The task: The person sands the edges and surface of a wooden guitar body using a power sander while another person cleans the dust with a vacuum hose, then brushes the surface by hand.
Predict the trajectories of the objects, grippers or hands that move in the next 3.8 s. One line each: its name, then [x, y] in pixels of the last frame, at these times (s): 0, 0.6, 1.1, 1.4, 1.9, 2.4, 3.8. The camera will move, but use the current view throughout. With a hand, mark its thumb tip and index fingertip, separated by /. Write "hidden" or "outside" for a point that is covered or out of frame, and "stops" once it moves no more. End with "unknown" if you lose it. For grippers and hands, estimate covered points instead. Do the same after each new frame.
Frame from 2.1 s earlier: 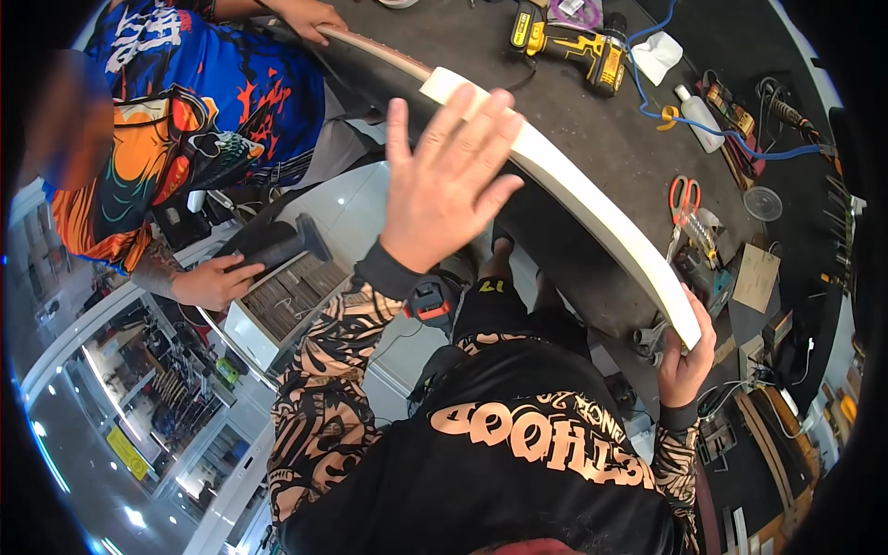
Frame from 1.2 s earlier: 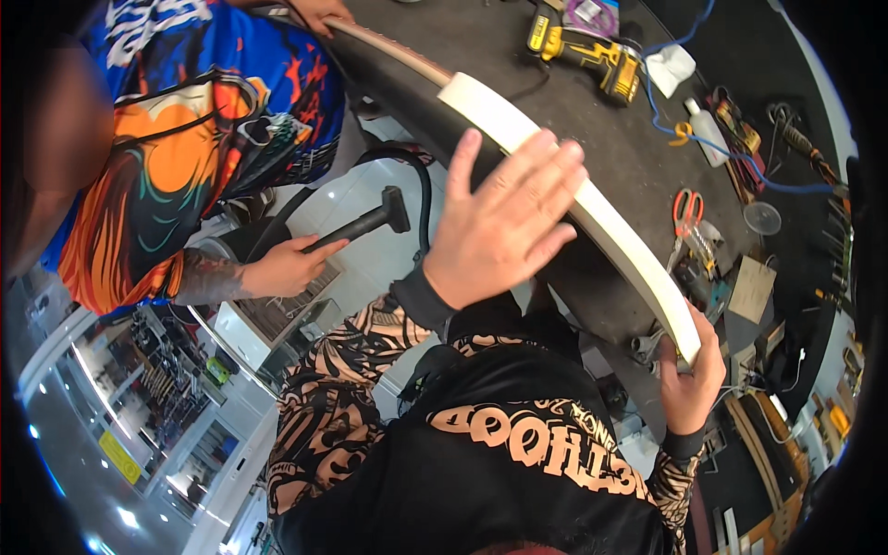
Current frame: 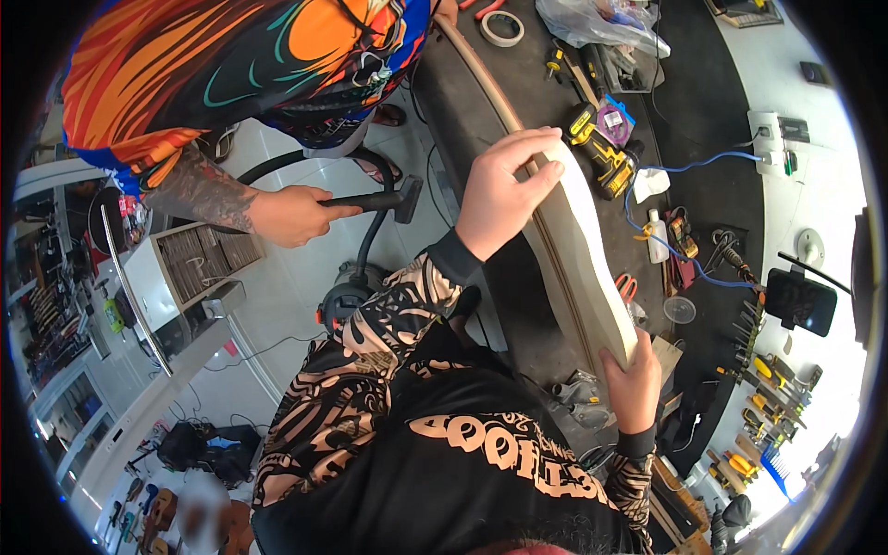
unfinished wooden guitar: [572, 250] [576, 271] [554, 276] [555, 258] [550, 253] [536, 262] [613, 330]
left hand: [556, 165]/[557, 140] [541, 163]/[544, 150] [475, 174]/[494, 169] [482, 165]/[504, 167] [477, 171]/[495, 168] [474, 182]/[512, 184] [554, 323]/[608, 286]
right hand: [605, 355]/[627, 328] [602, 360]/[628, 334] [552, 404]/[575, 345] [542, 402]/[568, 338] [547, 396]/[571, 333] [546, 397]/[570, 331] [600, 407]/[631, 371]

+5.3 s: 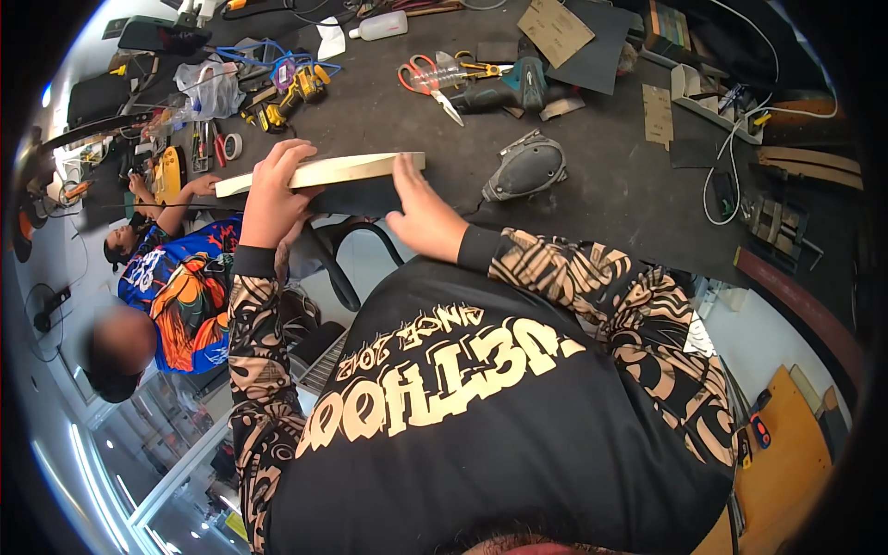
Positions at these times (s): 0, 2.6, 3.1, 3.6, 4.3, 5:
unfinished wooden guitar: [340, 169] [148, 452] [221, 341] [263, 296] [296, 263] [301, 256]
gray power sander: [526, 168] [526, 168] [526, 168] [526, 168] [533, 177] [540, 185]
left hand: [319, 181]/[312, 153] [179, 511]/[167, 508] [262, 358]/[249, 351] [305, 321]/[294, 319] [313, 311]/[302, 310] [319, 312]/[304, 305]

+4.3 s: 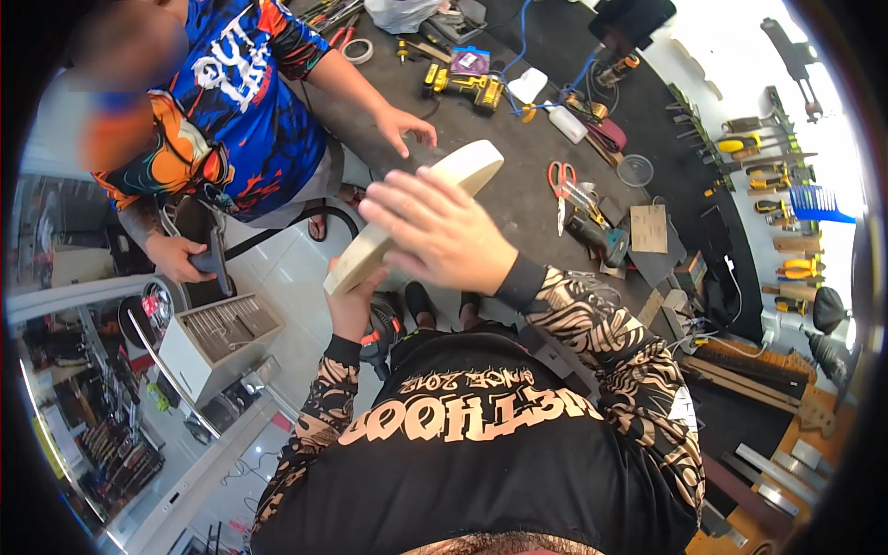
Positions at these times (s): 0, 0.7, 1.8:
unfinished wooden guitar: [409, 211] [417, 210] [432, 227]
right hand: [396, 252]/[371, 202] [603, 329]/[614, 284] [605, 323]/[608, 291]

